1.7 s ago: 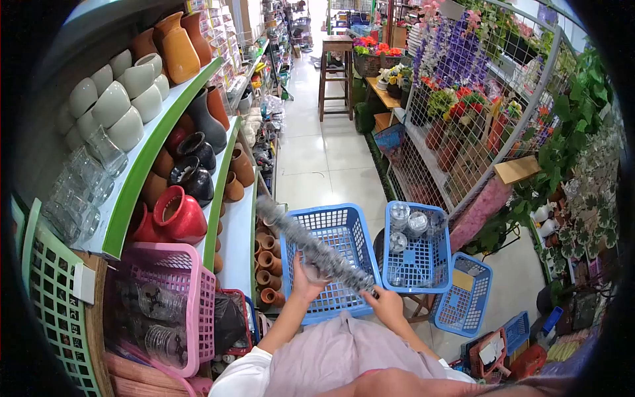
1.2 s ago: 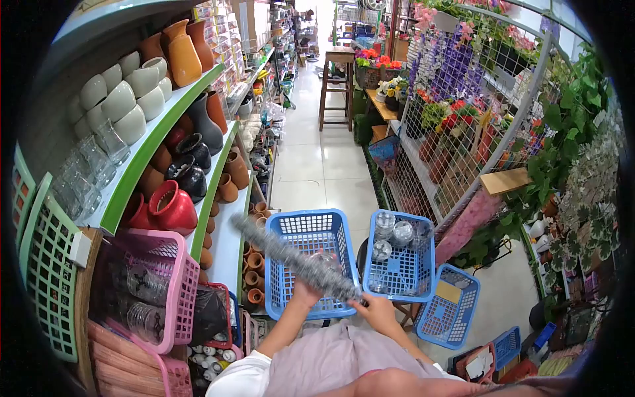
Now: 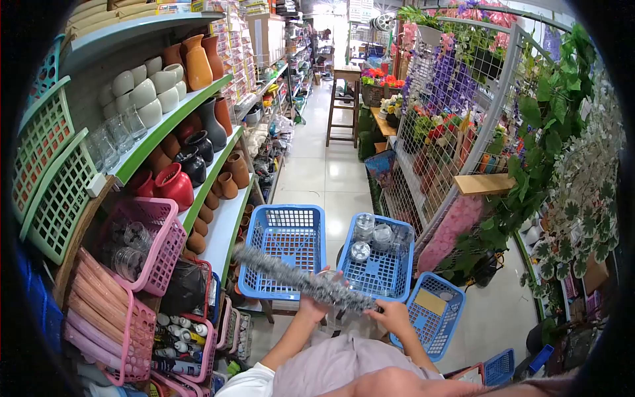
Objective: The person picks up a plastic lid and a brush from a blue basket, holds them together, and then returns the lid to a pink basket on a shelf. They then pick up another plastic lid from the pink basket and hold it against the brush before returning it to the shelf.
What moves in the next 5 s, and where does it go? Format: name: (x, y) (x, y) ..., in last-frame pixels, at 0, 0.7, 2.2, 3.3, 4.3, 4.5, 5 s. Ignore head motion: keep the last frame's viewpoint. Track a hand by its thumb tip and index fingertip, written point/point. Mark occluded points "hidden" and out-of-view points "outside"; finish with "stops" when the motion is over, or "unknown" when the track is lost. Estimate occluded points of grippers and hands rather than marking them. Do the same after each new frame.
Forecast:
gray fluffy duster brush: (306, 284) (284, 272) (247, 220) (286, 215) (288, 213) (279, 212) (236, 233)
clear round plastic lid: (328, 286) (306, 274) (248, 246) (290, 250) (285, 245) (271, 232) (258, 228)
left hand: (310, 274)/(329, 268) (288, 258)/(308, 255) (244, 246)/(255, 238) (287, 252)/(283, 238) (287, 247)/(285, 235) (271, 237)/(271, 230) (246, 229)/(255, 218)
right hand: (364, 312)/(375, 310) (340, 304)/(355, 304) (267, 258)/(280, 270) (314, 255)/(328, 268) (326, 254)/(340, 264) (318, 253)/(331, 263) (283, 263)/(298, 265)

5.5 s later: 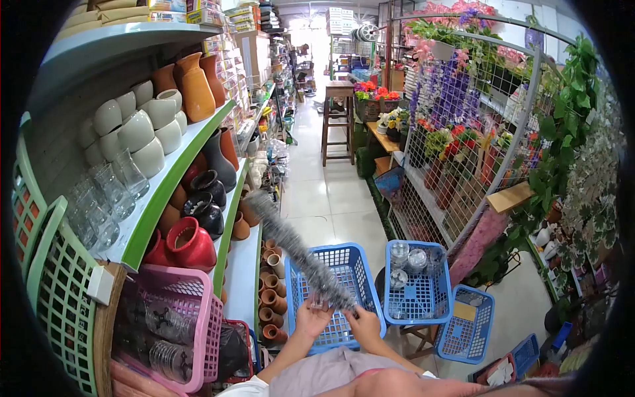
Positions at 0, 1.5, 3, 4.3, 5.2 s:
gray fluffy duster brush: (304, 258) (333, 259) (338, 280) hidden hidden
clear round plastic lid: (321, 297) (335, 298) (334, 320) (175, 321) (166, 326)
left hand: (309, 295)/(317, 289) (327, 302)/(326, 296) (327, 332)/(325, 319) (191, 339)/(162, 317) (160, 334)/(152, 325)
right hand: (345, 311)/(352, 313) (361, 310)/(363, 317) (385, 303)/(389, 304) (202, 307)/(183, 290) (187, 318)/(187, 302)

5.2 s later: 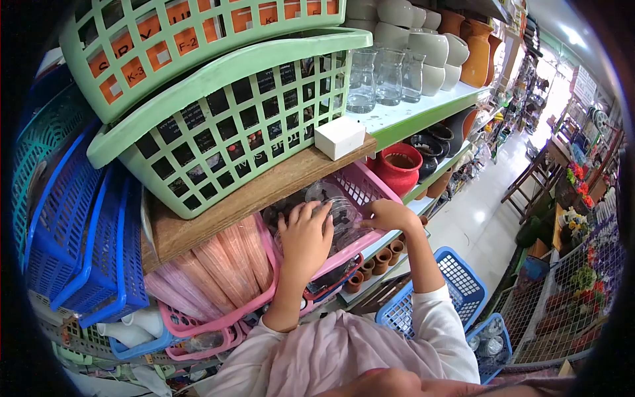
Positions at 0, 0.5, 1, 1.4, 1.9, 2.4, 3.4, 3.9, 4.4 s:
clear round plastic lid: (340, 217) (341, 217) (342, 219) (362, 220) hidden hidden hidden hidden hidden
clear round plastic lid: (472, 344) (472, 344) (472, 344) (472, 344) (472, 344) (473, 344) (473, 361) (434, 331) (418, 303)
left hand: (329, 219)/(327, 205) (333, 224)/(331, 210) (333, 229)/(329, 214) (416, 272)/(420, 269) (467, 364)/(480, 343) (472, 352)/(481, 344) (472, 366)/(490, 349) (437, 324)/(438, 322) (413, 302)/(424, 301)
right hand: (355, 224)/(364, 211) (353, 226)/(354, 214) (356, 231)/(356, 210) (412, 246)/(417, 233) (468, 366)/(471, 362) (467, 363)/(475, 359) (469, 372)/(486, 366) (432, 350)/(458, 336) (420, 341)/(431, 342)

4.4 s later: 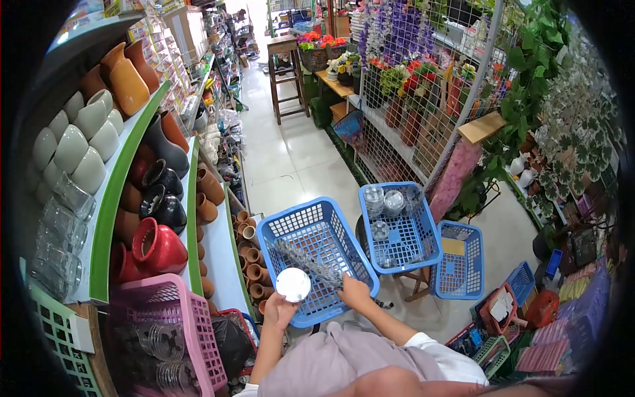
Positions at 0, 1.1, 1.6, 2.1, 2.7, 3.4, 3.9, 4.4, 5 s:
gray fluffy duster brush: (313, 266) (294, 256) (309, 249) (315, 264) (315, 238) (299, 233) (290, 245) (317, 207) (295, 238)
clear round plastic lid: (293, 285) (314, 266) (315, 268) (310, 261) (313, 263) (306, 268) (300, 261) (320, 270) (304, 262)
left hand: (283, 296)/(290, 282) (301, 280)/(305, 265) (306, 283)/(314, 266) (299, 273)/(307, 258) (304, 274)/(310, 253) (298, 282)/(303, 257) (297, 275)/(295, 252) (305, 290)/(328, 280) (298, 268)/(299, 258)
right hand: (339, 291)/(347, 280) (331, 300)/(339, 284) (342, 293)/(350, 279) (354, 305)/(359, 286) (347, 284)/(353, 270) (341, 274)/(348, 261) (335, 284)/(341, 269) (327, 261)/(331, 261) (331, 277)/(348, 267)

